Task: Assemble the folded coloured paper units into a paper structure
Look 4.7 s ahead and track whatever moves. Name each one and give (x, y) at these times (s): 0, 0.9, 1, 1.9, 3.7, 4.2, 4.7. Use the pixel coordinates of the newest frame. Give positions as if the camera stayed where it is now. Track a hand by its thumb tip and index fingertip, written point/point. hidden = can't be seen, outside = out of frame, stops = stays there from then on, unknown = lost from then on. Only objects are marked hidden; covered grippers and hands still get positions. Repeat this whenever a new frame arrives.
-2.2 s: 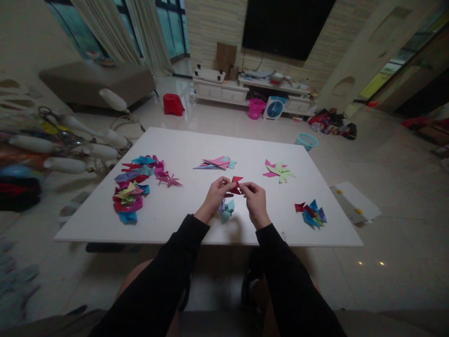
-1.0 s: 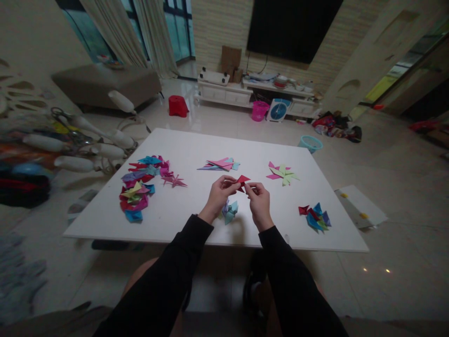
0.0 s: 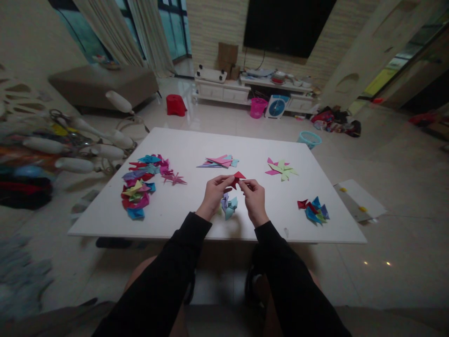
red folded paper unit: (238, 179) (245, 182) (247, 183) (264, 180) (327, 221) stops
blue folded paper unit: (136, 214) (136, 214) (136, 214) (136, 214) (136, 214) (136, 214) (165, 209)
left hand: (234, 177)/(234, 178) (244, 184)/(241, 181) (246, 184)/(242, 183) (241, 179)/(237, 176) (211, 174)/(208, 197) (184, 172)/(195, 175) (180, 172)/(187, 179)
right hand: (239, 181)/(239, 184) (249, 184)/(248, 187) (250, 186)/(249, 188) (271, 181)/(269, 183) (219, 205)/(218, 204) (142, 219)/(140, 212) (177, 210)/(178, 210)

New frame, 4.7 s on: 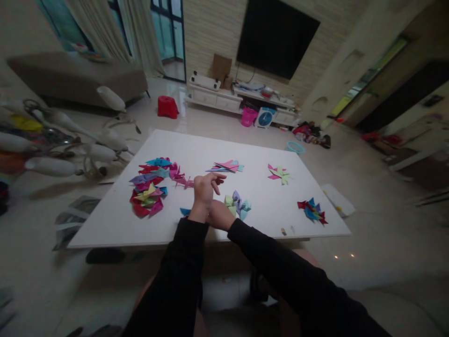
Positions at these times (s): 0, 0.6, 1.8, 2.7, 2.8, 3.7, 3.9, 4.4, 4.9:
blue folded paper unit: (186, 213) (256, 182) (259, 184) stops
left hand: (216, 175)/(223, 181) (254, 181)/(248, 176) (261, 188)/(258, 181) (262, 187)/(259, 182) (262, 187)/(259, 182) (263, 188)/(259, 182) (263, 188)/(259, 182) (262, 189)/(259, 183) (261, 192)/(259, 183)
right hand: (201, 212)/(201, 213) (265, 187)/(262, 188) (260, 189)/(261, 189) stops

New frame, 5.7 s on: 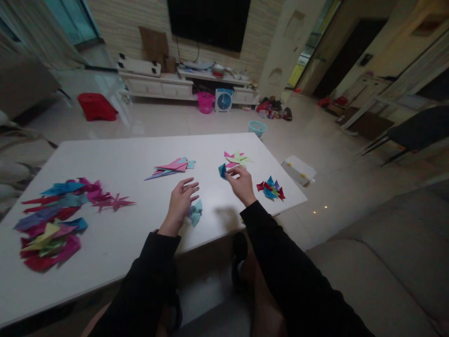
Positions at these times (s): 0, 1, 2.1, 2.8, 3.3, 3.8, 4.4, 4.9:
blue folded paper unit: (223, 171) (278, 185) stops
magenta folded paper unit: (69, 248) (69, 248) (69, 248) (140, 213) (183, 192) (195, 182) (200, 189) (195, 188)
left hand: (198, 187)/(195, 179) (188, 188)/(187, 181) (146, 194)/(150, 190) (124, 192)/(130, 188) (143, 194)/(146, 190) (189, 180)/(191, 174) (195, 189)/(201, 184) (193, 189)/(196, 183)
right hand: (226, 173)/(226, 175) (282, 185)/(281, 185) unknown

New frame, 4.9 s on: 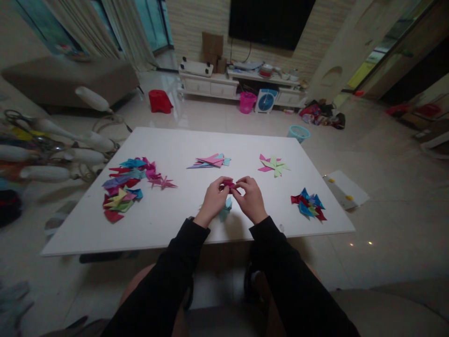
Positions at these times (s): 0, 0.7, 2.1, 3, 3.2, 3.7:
magenta folded paper unit: (229, 185) (234, 177) (235, 180) (235, 181) (241, 182) (297, 175)
left hand: (230, 187)/(234, 182) (238, 183)/(228, 183) (235, 179)/(230, 181) (233, 182)/(226, 181) (227, 181)/(224, 182) (231, 184)/(229, 183)
right hand: (232, 188)/(231, 190) (238, 180)/(237, 183) (240, 181)/(240, 183) (239, 182)/(239, 185) (245, 183)/(245, 187) (301, 176)/(300, 177)

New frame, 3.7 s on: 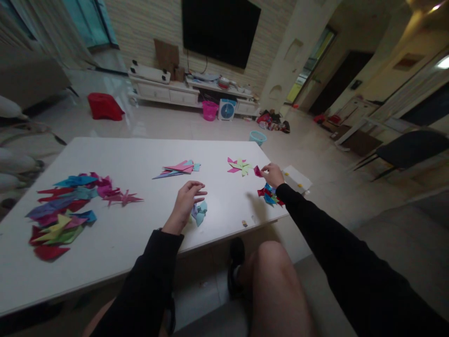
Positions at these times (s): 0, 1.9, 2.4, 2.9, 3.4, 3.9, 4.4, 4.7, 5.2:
magenta folded paper unit: (258, 171) (263, 188) stops
yellow folded paper unit: (57, 227) (57, 227) (51, 231) (121, 210) (184, 192) (198, 186) (203, 187) (198, 185) (200, 183)
left hand: (202, 185)/(200, 185) (133, 183)/(131, 184) (129, 186)/(130, 185) (104, 185)/(102, 185) (178, 187)/(182, 188) (199, 186)/(197, 181) (204, 188)/(199, 182) (201, 187)/(196, 182) (202, 187)/(195, 179)
right hand: (261, 172)/(261, 173) (85, 224)/(77, 220) (53, 234)/(46, 237) unknown

